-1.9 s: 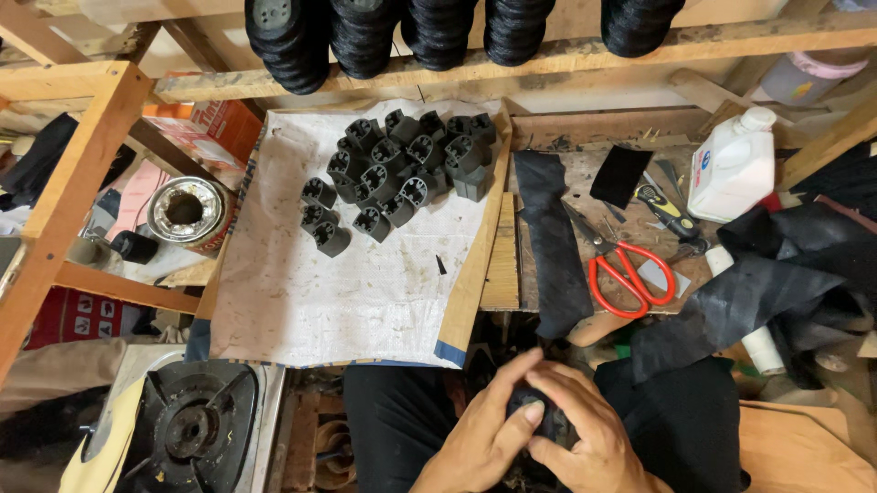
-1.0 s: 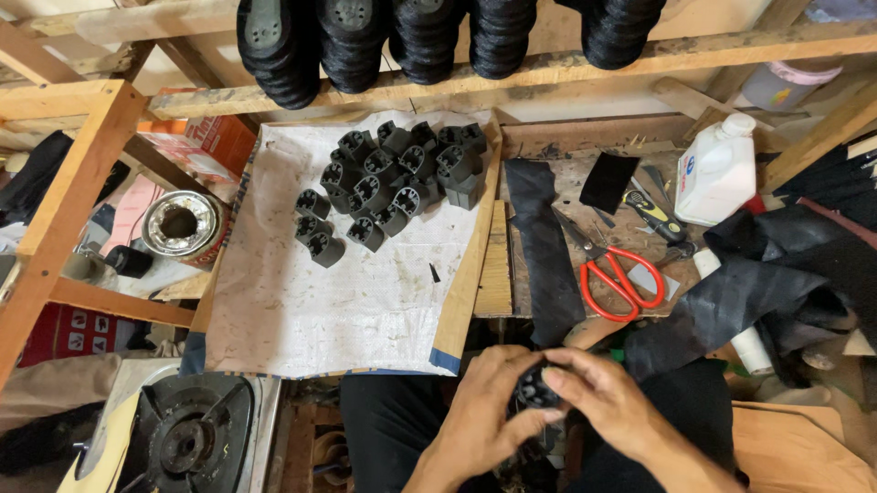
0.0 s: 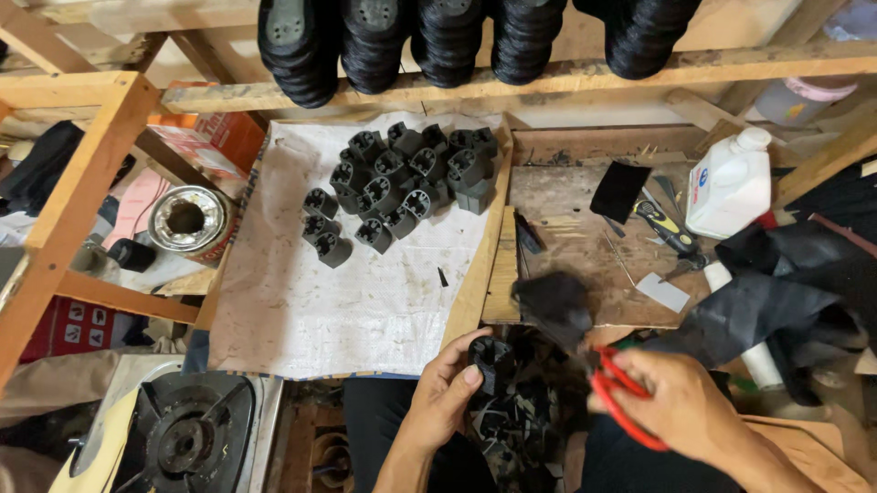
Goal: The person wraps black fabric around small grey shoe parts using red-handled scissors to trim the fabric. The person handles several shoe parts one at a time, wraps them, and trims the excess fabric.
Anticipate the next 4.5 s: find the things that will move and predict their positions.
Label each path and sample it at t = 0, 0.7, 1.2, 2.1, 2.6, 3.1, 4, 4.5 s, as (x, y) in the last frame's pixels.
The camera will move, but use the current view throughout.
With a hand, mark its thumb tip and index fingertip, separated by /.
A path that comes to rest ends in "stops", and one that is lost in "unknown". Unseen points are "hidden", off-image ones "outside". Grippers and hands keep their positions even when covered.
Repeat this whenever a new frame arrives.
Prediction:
red-handled scissors: (612, 383) (599, 386) (602, 400) (597, 399) (616, 278) (625, 278) stops
black fabric-wrapped shoe heel: (491, 363) (497, 356) (500, 369) (495, 364) (499, 390) (538, 413) (692, 420) outside
left hand: (479, 368)/(490, 335) (484, 361)/(498, 329) (488, 372)/(504, 342) (499, 382)/(486, 341) (492, 379)/(504, 365) (530, 409)/(527, 358) (537, 346)/(529, 309) (522, 286)/(519, 265)
right hand: (600, 405)/(612, 381) (596, 438)/(614, 377) (606, 442)/(616, 393) (599, 438)/(606, 404) (613, 293)/(643, 278) (548, 393)/(521, 384) (678, 442)/(694, 395) outside

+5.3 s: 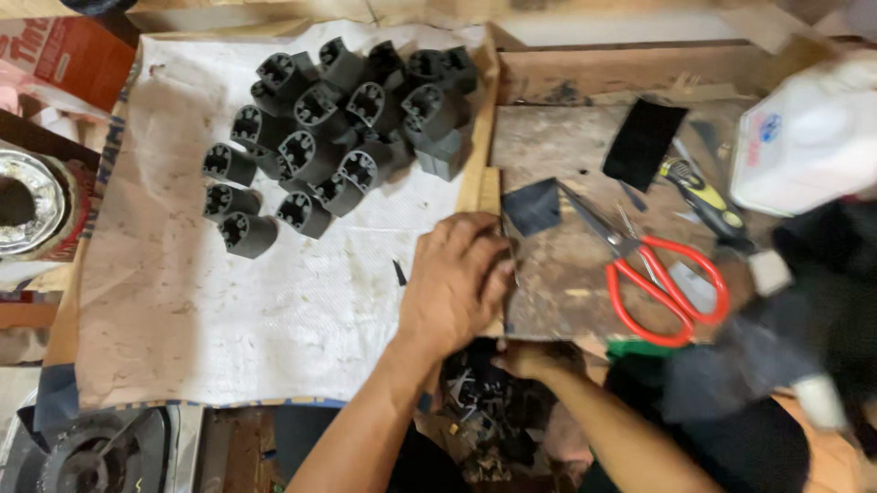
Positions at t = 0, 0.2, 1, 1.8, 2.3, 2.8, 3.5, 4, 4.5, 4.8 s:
red-handled scissors: (644, 267) (644, 267) (644, 267) (644, 267) (633, 255) (611, 300) (589, 334) (591, 335) (580, 338) (580, 334)
black fabric strip: hidden hidden (526, 367) (520, 292) (501, 279) (494, 281) (497, 292) (489, 291) (491, 301) (494, 301)
left hand: (506, 268)/(504, 244) (505, 280)/(504, 252) (523, 261)/(510, 239) (501, 283)/(503, 275) (495, 249)/(499, 249) (496, 251)/(498, 254) (495, 268)/(497, 273) (484, 267)/(488, 268) (488, 276)/(491, 276) (488, 277)/(493, 278)
right hand: (478, 357)/(486, 341) (460, 352)/(465, 334) (518, 382)/(503, 346) (520, 277)/(511, 263) (640, 276)/(657, 234) (610, 325)/(602, 306) (586, 366)/(578, 352) (589, 362)/(581, 354) (574, 366)/(560, 344) (573, 363)/(567, 351)

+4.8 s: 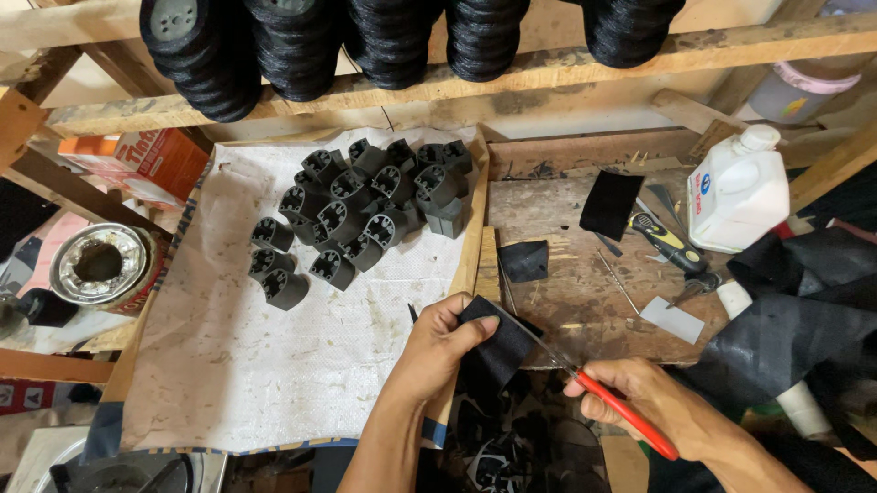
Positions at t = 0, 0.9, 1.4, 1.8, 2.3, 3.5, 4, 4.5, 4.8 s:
red-handled scissors: (580, 377) (567, 370) (564, 361) (565, 363) (563, 364) (603, 293) stops
black fabric strip: (497, 345) (501, 348) (491, 344) (494, 346) (495, 349) (527, 348) (559, 340) (568, 347) (553, 371)
grey plastic shoe heel: (384, 229) (384, 229) (384, 229) (384, 229) (384, 229) (384, 229) (420, 266) (461, 307) (473, 338)
left hand: (491, 323)/(495, 324) (497, 328)/(501, 323) (491, 320)/(498, 321) (494, 318)/(500, 322) (496, 323)/(502, 323) (524, 332)/(529, 326) (394, 223)/(399, 200) (442, 301)/(450, 265) (443, 319)/(469, 304)
right hand: (577, 407)/(573, 400) (567, 398)/(561, 387) (564, 388)/(553, 375) (560, 386)/(554, 382) (565, 380)/(551, 374) (557, 347)/(555, 317) (570, 324)/(564, 308) (576, 330)/(565, 313) (579, 346)/(562, 331)

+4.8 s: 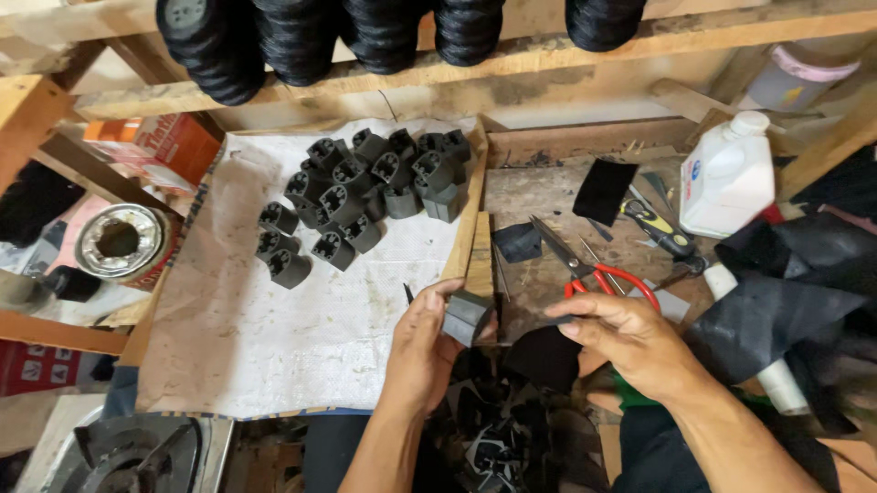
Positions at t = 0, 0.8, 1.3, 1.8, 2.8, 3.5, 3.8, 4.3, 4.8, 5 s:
black fabric strip: (545, 353) (564, 373) (562, 372) (561, 371) (556, 373) (558, 385) (559, 397) (549, 388) (540, 397) (542, 405)
grey plastic shoe heel: (466, 318) (513, 337) (514, 338) (516, 340) (511, 335) (510, 347) (517, 360) (503, 343) (511, 366) (513, 372)
left hand: (437, 300)/(464, 287) (503, 345)/(504, 308) (512, 349)/(510, 312) (514, 348)/(512, 313) (524, 345)/(511, 306) (513, 366)/(514, 326) (512, 376)/(526, 338) (509, 374)/(497, 321) (501, 395)/(510, 346) (505, 394)/(522, 349)
right hand: (570, 329)/(555, 315) (556, 346)/(554, 339) (549, 340)/(552, 338) (549, 341)/(552, 338) (556, 352)/(555, 337) (559, 358)/(562, 350) (551, 366)/(552, 357) (554, 377)/(554, 367) (554, 370)/(551, 363) (549, 374)/(547, 369)

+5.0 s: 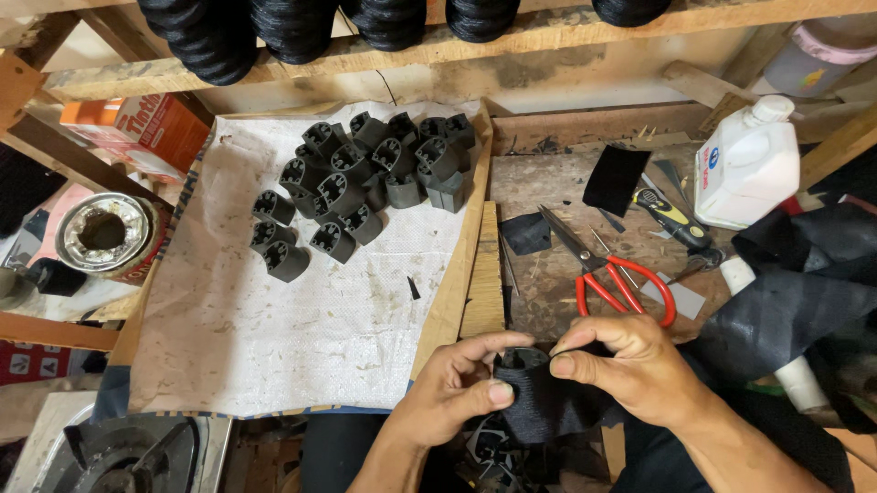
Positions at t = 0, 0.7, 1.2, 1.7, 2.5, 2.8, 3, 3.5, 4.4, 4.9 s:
black fabric strip: (552, 400) (561, 373) (560, 376) (539, 379) (559, 380) (559, 384) (555, 389) (556, 403) (549, 384) (558, 391)
grey plastic shoe heel: (522, 367) (524, 342) (523, 344) (503, 338) (522, 346) (511, 343) (513, 352) (519, 370) (513, 338) (527, 362)
left hand: (515, 391)/(531, 342) (519, 371)/(515, 321) (531, 370)/(521, 324) (515, 372)/(492, 313) (524, 367)/(512, 310) (523, 374)/(506, 319) (518, 384)/(507, 332) (510, 399)/(517, 345) (529, 372)/(508, 315) (525, 393)/(520, 342)
right hand: (558, 368)/(556, 363) (544, 354)/(558, 349) (543, 359)/(550, 351) (561, 375)/(568, 364) (552, 351)/(551, 347) (558, 372)/(556, 357) (568, 368)/(569, 357) (552, 366)/(551, 363) (563, 381)/(571, 370) (562, 368)/(565, 361)

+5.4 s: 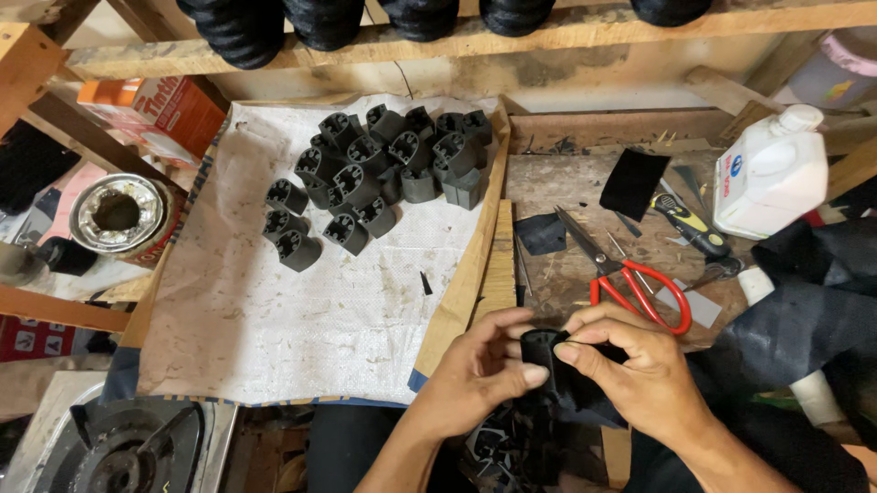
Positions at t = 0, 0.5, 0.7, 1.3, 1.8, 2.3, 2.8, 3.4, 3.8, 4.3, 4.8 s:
red-handled scissors: (619, 277) (619, 277) (619, 277) (612, 280) (639, 291) (543, 457) (550, 472) (552, 470) (547, 465) (546, 466) (537, 463)
black fabric strip: (567, 381) (555, 387) (561, 386) (537, 351) (525, 347) (504, 360) (503, 381) stops
grey plastic shoe heel: (543, 351) (521, 345) (524, 354) (506, 337) (488, 327) (462, 345) (472, 358) stops
left hand: (541, 377)/(533, 315) (522, 379)/(513, 323) (526, 389)/(519, 334) (509, 359)/(504, 316) (497, 358)/(486, 308) (466, 371)/(457, 327) (478, 387)/(467, 338) stops
right hand: (564, 356)/(571, 348) (574, 389)/(576, 376) (580, 374)/(581, 367) (616, 309)/(642, 289) (655, 331)/(638, 308) (572, 482)/(555, 464) outside/(544, 491) (571, 492)/(551, 491) (568, 481)/(542, 492) outside/(548, 489) outside

